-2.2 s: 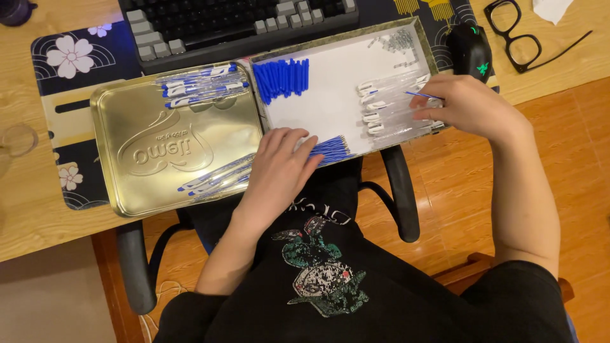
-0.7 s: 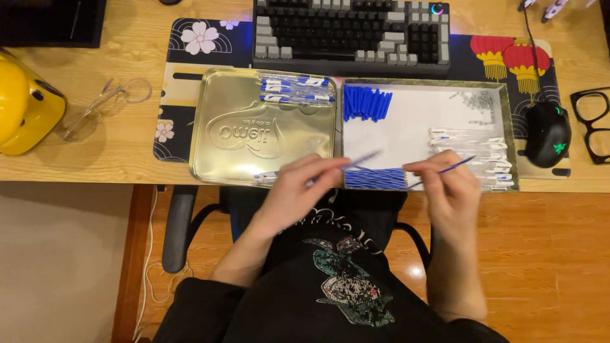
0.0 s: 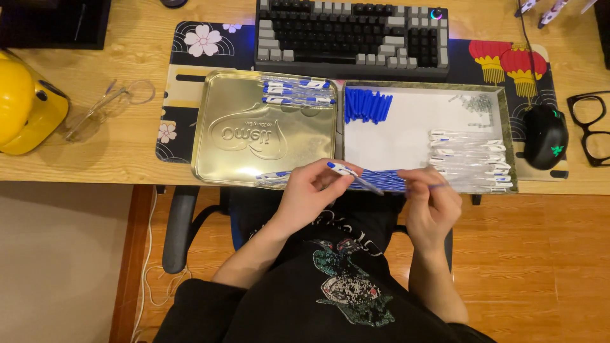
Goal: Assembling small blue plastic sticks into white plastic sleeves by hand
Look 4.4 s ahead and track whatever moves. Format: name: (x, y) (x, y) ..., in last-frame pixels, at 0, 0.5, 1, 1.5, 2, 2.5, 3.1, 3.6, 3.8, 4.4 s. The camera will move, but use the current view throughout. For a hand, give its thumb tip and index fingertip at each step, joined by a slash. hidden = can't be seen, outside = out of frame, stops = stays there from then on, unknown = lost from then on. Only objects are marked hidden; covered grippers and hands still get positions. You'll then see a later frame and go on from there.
thin blue pen refill: (437, 186) (408, 209) (414, 191) (407, 182) (473, 198) (391, 98) (387, 172) (425, 172) (503, 158) (470, 164)
clear pen barrel with white clip: (356, 177) (358, 178) (362, 186) (363, 202) (372, 212) (373, 208) (360, 191) (391, 167) (458, 150) (468, 138)
short blue plastic stick: hidden hidden hidden (379, 183) (422, 198) (376, 109) hidden hidden hidden hidden
thin blue pen refill: hidden hidden hidden hidden hidden hidden hidden hidden (369, 175) (383, 162)
left hand: (353, 182)/(356, 171) (357, 179)/(354, 169) (366, 191)/(365, 177) (371, 199)/(367, 190) (377, 215)/(380, 212) (376, 213)/(379, 209) (357, 188)/(361, 162) (358, 184)/(364, 171) stops
right hand: (417, 178)/(398, 175) (380, 187)/(368, 181) (386, 183)/(367, 184) (395, 183)/(377, 177) (440, 185)/(426, 190) (377, 106)/(374, 98) (369, 177)/(359, 162) (384, 173)/(387, 164) (446, 150)/(446, 143) (423, 143)/(419, 140)

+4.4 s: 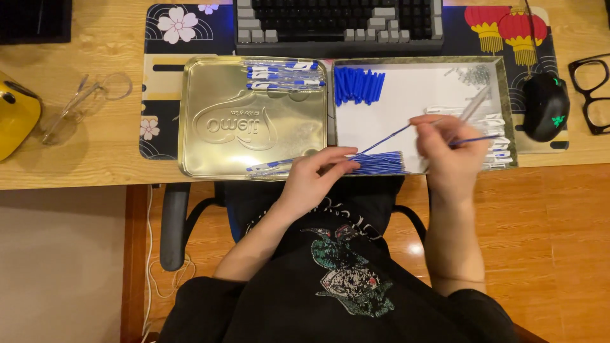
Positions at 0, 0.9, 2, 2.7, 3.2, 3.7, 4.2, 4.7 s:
thin blue pen refill: (469, 141) (519, 75) (504, 94) (488, 99) (482, 104) (488, 97) (400, 186) (402, 199)
clear pen barrel with white clip: (467, 112) (498, 66) (488, 83) hidden hidden hidden hidden hidden
clear pen barrel with white clip: hidden hidden hidden (284, 161) (288, 163) (281, 152) (344, 142) (329, 171)
left hand: (350, 166)/(356, 157) (380, 178)/(378, 156) (378, 174)/(379, 153) (228, 116)/(202, 94) (283, 174)/(280, 162) (280, 160)/(282, 153) (336, 167)/(344, 143) (335, 172)/(335, 157)
right hand: (419, 122)/(415, 118) (507, 88)/(508, 87) (482, 102)/(483, 104) (473, 104)/(466, 105) (470, 107)/(462, 109) (478, 100)/(465, 104) (369, 172)/(354, 165) (370, 185)/(354, 173)

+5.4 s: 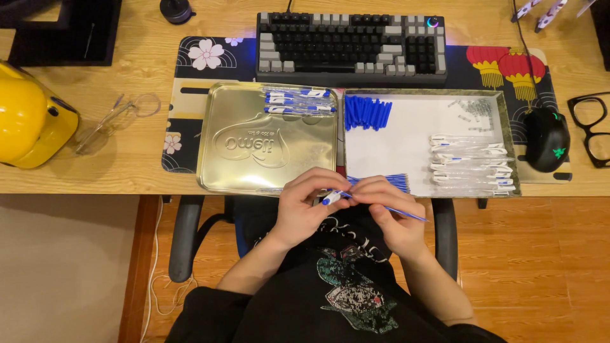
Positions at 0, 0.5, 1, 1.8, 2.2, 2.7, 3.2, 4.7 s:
thin blue pen refill: (393, 209) (416, 199) (462, 203) (531, 131) (552, 109) (534, 126) (540, 128) (537, 118)
clear pen barrel with white clip: (341, 195) (351, 200) (358, 201) (350, 193) (354, 196) (355, 196) (353, 194) (357, 199)
black computer mouse: (546, 140) (546, 140) (546, 140) (546, 140) (546, 140) (553, 124) (549, 120) (541, 114)
short blue plastic stick: hidden (377, 198) (397, 193) (366, 117) hidden hidden hidden hidden
left hand: (353, 201)/(346, 187) (361, 205)/(357, 193) (365, 203)/(367, 196) (358, 197)/(361, 186) (362, 201)/(365, 190) (363, 200)/(368, 191) (361, 198)/(363, 190) (365, 204)/(369, 194)
right hand: (370, 205)/(352, 199) (399, 195)/(376, 184) (421, 185)/(405, 187) (376, 122)/(371, 110) (548, 108)/(549, 110) (540, 123)/(546, 108) (532, 126)/(550, 107) (528, 115)/(542, 96)

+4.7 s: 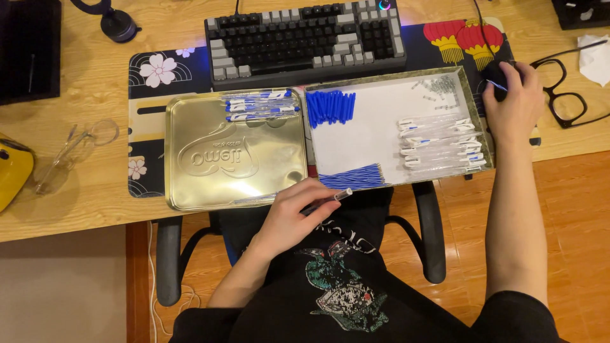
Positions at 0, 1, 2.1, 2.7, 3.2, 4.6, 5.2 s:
thin blue pen refill: (500, 87) (496, 93) (503, 109) (460, 139) (409, 175) (455, 76) (462, 96)
clear pen barrel with white clip: (329, 200) (329, 199) (327, 197) (322, 198) (353, 170) (450, 70) (443, 96)
black computer mouse: (499, 86) (495, 89) (501, 106) (500, 116) stops
left hand: (337, 204)/(339, 195) (336, 203)/(340, 193) (332, 202)/(336, 190) (320, 194)/(324, 165) (312, 181)/(315, 167) (336, 177)/(339, 168) (362, 187)/(353, 169)
right hand: (492, 85)/(502, 64) (488, 90)/(500, 70) (504, 99)/(523, 81) (414, 169)/(406, 177) (358, 177)/(357, 166) (447, 85)/(456, 95) (445, 109)/(460, 114)

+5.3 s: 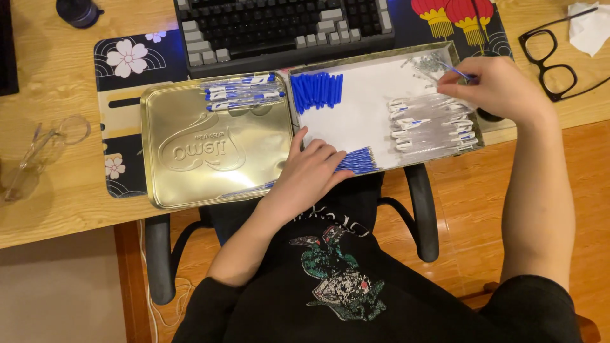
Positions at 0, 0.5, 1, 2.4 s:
thin blue pen refill: (459, 73) (458, 122) (353, 184) (321, 189)
clear pen barrel with white clip: (438, 74) (431, 121) stops
black computer mouse: (489, 98) (489, 98) (489, 98) (494, 58)
left hand: (352, 176)/(343, 157) (351, 180)/(347, 158) (342, 185)/(353, 179) (305, 170)/(320, 185)
right hand: (443, 90)/(445, 90) (447, 136)/(444, 126) (426, 145)/(412, 127) (485, 63)/(500, 36)

